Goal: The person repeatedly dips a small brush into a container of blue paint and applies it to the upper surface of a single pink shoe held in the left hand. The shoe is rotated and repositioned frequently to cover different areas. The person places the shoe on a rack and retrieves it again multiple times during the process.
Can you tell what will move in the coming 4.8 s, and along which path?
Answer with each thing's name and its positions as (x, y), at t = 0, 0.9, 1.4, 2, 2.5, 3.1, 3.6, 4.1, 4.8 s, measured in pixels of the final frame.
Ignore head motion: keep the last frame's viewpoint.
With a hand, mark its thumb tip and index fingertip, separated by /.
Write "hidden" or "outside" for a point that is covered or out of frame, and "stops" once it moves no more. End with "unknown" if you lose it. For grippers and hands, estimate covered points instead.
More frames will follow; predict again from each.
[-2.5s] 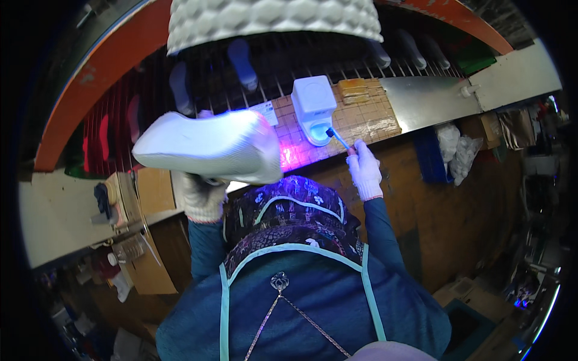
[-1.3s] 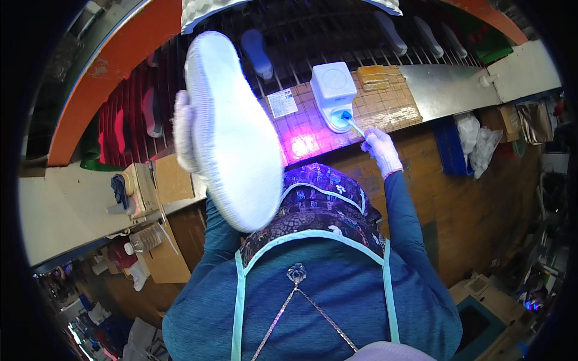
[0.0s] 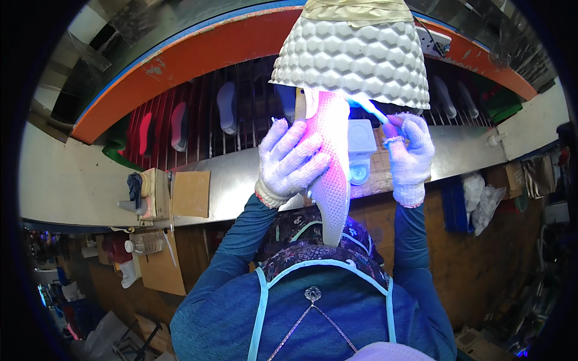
pink-white knit shoe: (329, 158) (325, 148) (322, 147) (314, 145) (323, 144) (323, 136) (329, 140) (329, 133) (322, 129)
small brush with reddish handle: (376, 113) (367, 132) (364, 118) (359, 144) (363, 138) (364, 170) (367, 135) (370, 161) (370, 169)
left hand: (321, 163)/(328, 158) (312, 135)/(323, 126) (309, 132)/(317, 124) (301, 128)/(307, 119) (307, 130)/(305, 118) (308, 123)/(316, 115) (316, 125)/(327, 120) (314, 120)/(323, 111) (300, 117)/(308, 100)
right hand: (383, 129)/(388, 122) (383, 141)/(388, 133) (385, 131)/(388, 122) (379, 150)/(380, 142) (371, 158)/(368, 155) (369, 186)/(369, 181) (379, 152)/(386, 147) (378, 173)/(379, 167) (376, 184)/(376, 180)

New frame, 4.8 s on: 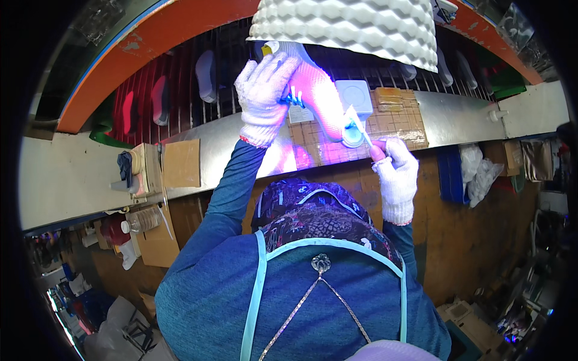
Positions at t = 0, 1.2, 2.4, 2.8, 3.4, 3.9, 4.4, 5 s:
pink-white knit shoe: (312, 90) (320, 104) (360, 131) (320, 126) (253, 144) (289, 137) (325, 125) (322, 119)
small brush with reddish handle: (364, 133) (356, 114) (385, 92) (380, 129) (364, 138) (368, 146) (361, 128) (367, 75)
left hand: (288, 78)/(296, 61) (302, 133)/(299, 93) (365, 172)/(359, 136) (317, 148)/(308, 122) (252, 139)/(268, 129) (261, 107)/(282, 110) (306, 101)/(306, 83) (311, 115)/(306, 88)
right hand: (370, 149)/(370, 144) (357, 129)/(367, 123) (395, 99)/(396, 91) (394, 135)/(396, 136) (374, 151)/(377, 146) (374, 157)/(375, 158) (367, 143)/(370, 135) (380, 97)/(382, 88)

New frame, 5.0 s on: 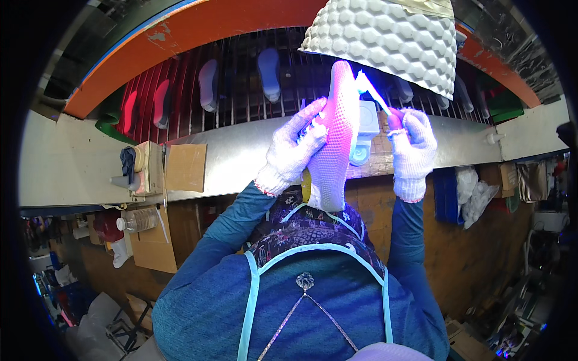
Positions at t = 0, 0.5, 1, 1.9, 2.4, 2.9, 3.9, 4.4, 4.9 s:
pink-white knit shoe: (333, 135) (334, 140) (330, 137) (320, 120) (334, 125) (327, 121) (327, 118) (328, 112) (329, 118)
small brush with reddish handle: (377, 97) (381, 103) (376, 115) (359, 138) (373, 104) (387, 155) (380, 138) (386, 133) (386, 130)
left hand: (324, 131)/(320, 104) (327, 123)/(325, 99) (322, 104)/(324, 91) (308, 76)/(313, 71) (314, 84)/(322, 79) (313, 94)/(301, 86) (318, 95)/(300, 84) (313, 85)/(305, 85) (311, 94)/(319, 103)
right hand: (388, 118)/(390, 111) (389, 119)/(393, 109) (384, 128)/(388, 119) (372, 143)/(375, 135) (380, 127)/(377, 121) (395, 167)/(394, 164) (391, 148)/(392, 142) (400, 144)/(403, 135) (400, 138)/(402, 132)

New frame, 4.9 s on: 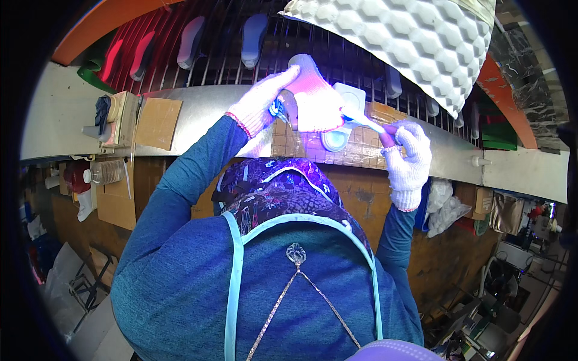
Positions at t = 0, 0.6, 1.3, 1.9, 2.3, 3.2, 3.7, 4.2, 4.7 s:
pink-white knit shoe: (312, 97) (307, 102) (314, 104) (324, 122) (322, 147) (313, 148) (310, 148) (311, 144) (312, 143)
small brush with reddish handle: (370, 125) (367, 122) (370, 114) (378, 108) (368, 112) (348, 130) (349, 142) (351, 127) (354, 134)
left hand: (298, 69)/(306, 80) (287, 79)/(299, 87) (296, 81)/(309, 97) (303, 125)/(315, 153) (302, 147)/(323, 157) (294, 156)/(311, 159) (288, 152)/(305, 158) (294, 156)/(305, 155) (287, 151)/(305, 152)
right hand: (383, 137)/(387, 131) (382, 141)/(386, 135) (382, 126)/(389, 118) (393, 118)/(399, 108) (387, 121)/(389, 109) (353, 142)/(356, 135) (357, 150)/(361, 143) (363, 139)/(368, 134) (366, 146)/(372, 140)

